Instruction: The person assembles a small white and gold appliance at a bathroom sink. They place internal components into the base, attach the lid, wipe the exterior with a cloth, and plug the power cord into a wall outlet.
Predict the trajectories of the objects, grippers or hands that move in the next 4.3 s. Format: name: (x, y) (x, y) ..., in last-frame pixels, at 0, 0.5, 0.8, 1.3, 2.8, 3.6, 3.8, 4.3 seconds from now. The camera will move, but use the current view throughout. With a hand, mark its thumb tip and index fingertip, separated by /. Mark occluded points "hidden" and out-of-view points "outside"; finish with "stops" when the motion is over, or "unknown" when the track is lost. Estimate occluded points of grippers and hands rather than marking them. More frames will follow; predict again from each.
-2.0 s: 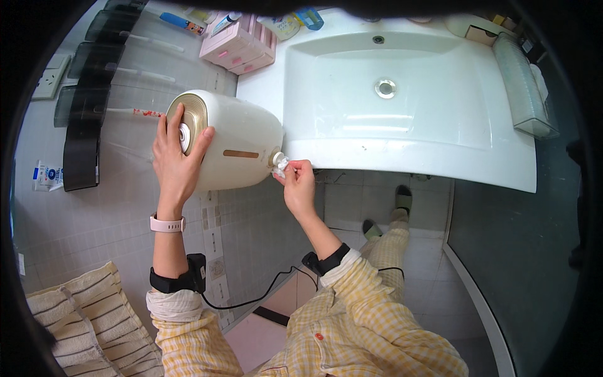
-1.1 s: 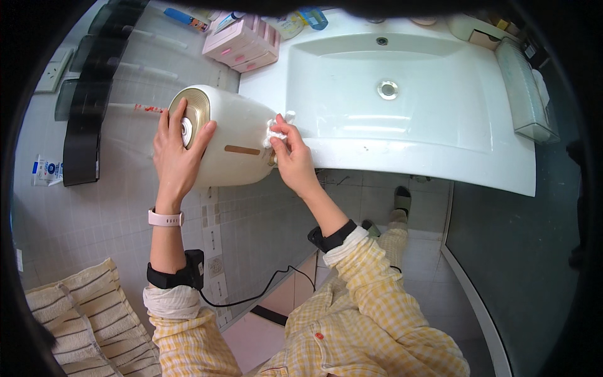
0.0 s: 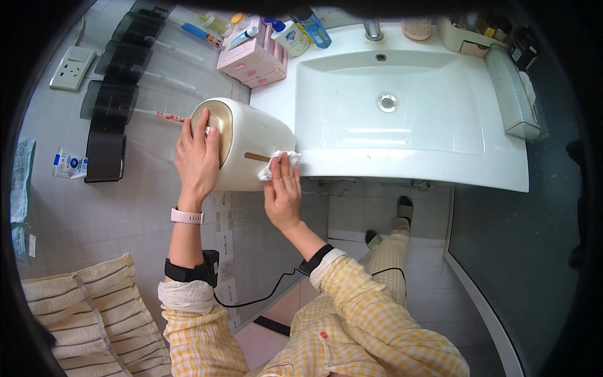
white and gold humidifier: (244, 144) (240, 144) (239, 150) hidden (238, 143) (226, 146) (226, 148) (226, 151)
crumpled white wipe: (279, 163) (282, 130) (239, 100) (288, 130) (273, 145) (242, 123) (222, 135) (220, 140)
right hand: (264, 181)/(269, 156) (276, 134)/(280, 115) (240, 122)/(235, 102) (290, 130)/(292, 125) (256, 181)/(268, 148) (256, 129)/(240, 122) (233, 133)/(221, 130) (231, 139)/(221, 136)

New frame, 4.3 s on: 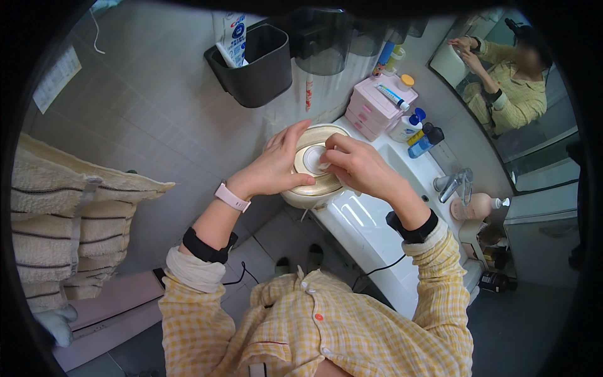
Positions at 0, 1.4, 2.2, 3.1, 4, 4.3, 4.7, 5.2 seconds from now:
white and gold humidifier: (316, 170) (320, 167) (317, 169) (335, 166) (334, 166) (327, 168) (324, 169) (320, 169)
crumpled white wipe: (323, 162) (356, 160) (352, 168) hidden hidden hidden hidden hidden
left hand: (311, 181)/(306, 120) (308, 184)/(307, 124) (309, 183)/(317, 154) (329, 169)/(328, 152) (332, 160)/(321, 150) (328, 159)/(315, 143) (313, 149)/(308, 140) (304, 166)/(306, 142)
right hand: (330, 171)/(329, 163) (349, 157)/(351, 141) (355, 172)/(349, 160) (377, 171)/(364, 164) (371, 172)/(359, 165) (367, 173)/(354, 164) stops

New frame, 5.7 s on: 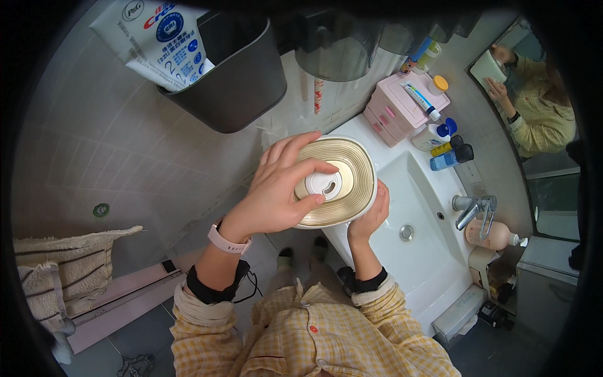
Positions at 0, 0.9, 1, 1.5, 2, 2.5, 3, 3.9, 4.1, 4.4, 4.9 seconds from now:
white and gold humidifier: (331, 182) (333, 181) (333, 182) (333, 181) (330, 180) (329, 183) (327, 173) (325, 169) stops
crumpled white wipe: hidden hidden hidden hidden hidden (356, 144) (327, 196) (335, 212) (333, 184) (354, 194) (280, 187)
left hand: (318, 195)/(329, 176) (335, 192)/(327, 170) (334, 194)/(327, 170) (329, 172)/(324, 165) (331, 169)/(319, 145) (311, 147)/(314, 130) (310, 131)/(318, 117) (309, 124)/(316, 110) (306, 121)/(314, 107) stops
right hand: (383, 189)/(368, 174) (384, 189)/(370, 175) (384, 189)/(370, 175) (384, 188)/(370, 174) (383, 179)/(374, 174) (367, 154)/(368, 144) (308, 213)/(325, 199) (316, 214)/(336, 208) (322, 204)/(345, 196) (344, 205)/(356, 191) (272, 202)/(269, 189)

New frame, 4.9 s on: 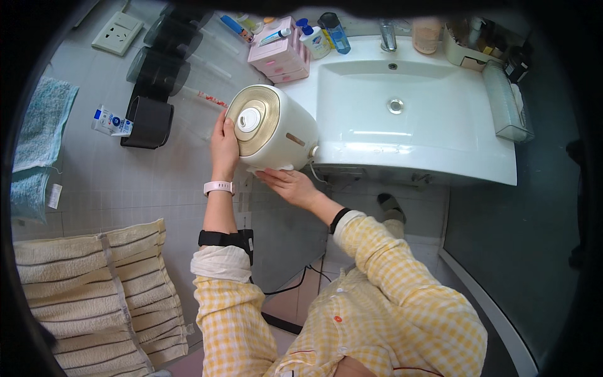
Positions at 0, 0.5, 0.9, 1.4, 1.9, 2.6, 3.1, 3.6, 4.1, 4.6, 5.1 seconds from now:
white and gold humidifier: (271, 128) (270, 129) (268, 130) (266, 131) (271, 129) (279, 123) (283, 123) (271, 121) (262, 120) (263, 118) (271, 131)
crumpled white wipe: (269, 170) (303, 168) (316, 154) (311, 166) (325, 180) (330, 184) (387, 229) (436, 271) (457, 308) (461, 313) (475, 280)
white power cord with plug: (316, 175) (316, 175) (316, 175) (316, 175) (316, 175) (320, 172) (356, 193) (378, 205) (392, 228) (404, 233) (416, 246)
left hand: (228, 118)/(227, 111) (226, 118)/(226, 112) (224, 118)/(224, 112) (223, 120)/(222, 112) (226, 118)/(226, 111) (230, 115)/(229, 106) (233, 111)/(232, 104) (222, 109)/(220, 103) (215, 109)/(214, 104) (218, 106)/(215, 102) (278, 146)/(266, 127)
right hand: (276, 185)/(263, 177) (317, 175)/(311, 164) (316, 165)/(313, 155) (308, 170)/(313, 162) (324, 183)/(327, 179) (329, 179)/(326, 185) (386, 225)/(385, 230) (435, 270)/(433, 270) (456, 308)/(456, 306) (462, 311)/(458, 312) (481, 274)/(473, 273)

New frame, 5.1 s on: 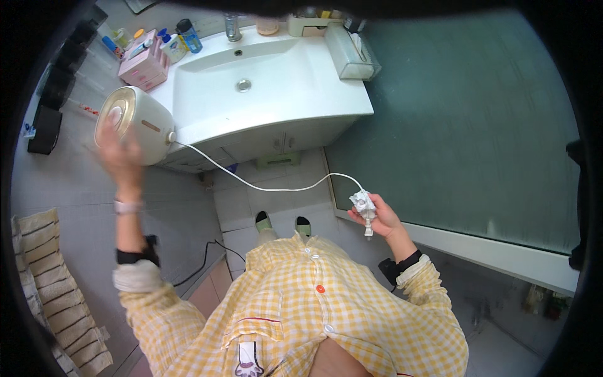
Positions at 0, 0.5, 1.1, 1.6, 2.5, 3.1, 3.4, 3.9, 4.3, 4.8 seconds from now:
crumpled white wipe: (363, 203) (321, 195) (344, 167) (303, 151) (325, 162) (290, 161) (297, 158) (308, 164) (274, 165) (140, 4)
white power cord with plug: (283, 189) (298, 167) (276, 162) (291, 182) (283, 177) (287, 186) (290, 184) (263, 183) (228, 165) (170, 83)
left hand: (136, 130)/(126, 115) (286, 171)/(297, 161) (262, 178)/(266, 169) (286, 197)/(292, 191) (283, 194)/(291, 182) (286, 201)/(296, 196) (286, 205)/(296, 202) (260, 211)/(270, 206) (232, 191)/(242, 178) (164, 115)/(144, 94)
right hand: (367, 195)/(357, 197) (323, 182)/(311, 188) (342, 161)/(336, 165) (302, 146)/(297, 148) (331, 148)/(318, 157) (286, 159)/(281, 162) (294, 150)/(289, 160) (305, 156)/(299, 165) (264, 153)/(260, 142) (109, 19)/(126, 23)

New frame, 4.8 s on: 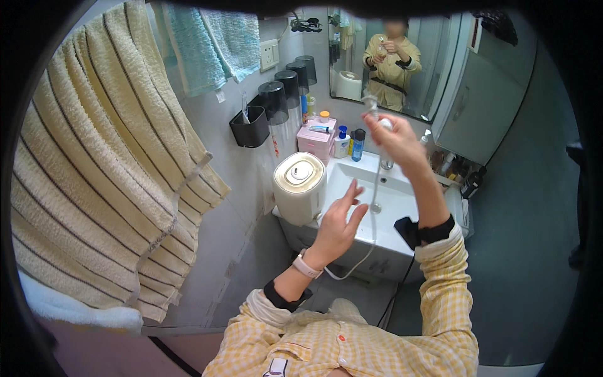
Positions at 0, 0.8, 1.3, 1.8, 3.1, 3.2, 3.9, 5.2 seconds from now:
crumpled white wipe: (384, 125) hidden hidden hidden (313, 237) (312, 237) hidden (325, 239)
white power cord with plug: (375, 193) (332, 103) (330, 97) (326, 103) (351, 142) stops
left hand: (360, 209)/(351, 184) (313, 191)/(277, 171) (313, 195)/(277, 171) (314, 196)/(277, 171) (302, 193)/(272, 168) (301, 193)/(271, 168) (299, 192)/(266, 167) (304, 190)/(274, 170)
right hand: (365, 117)/(366, 126) (279, 53)/(280, 53) (282, 51)/(280, 51) (277, 53)/(274, 52) (307, 232)/(313, 222) (306, 231)/(313, 223) (306, 224)/(313, 223) (316, 222)/(316, 231)

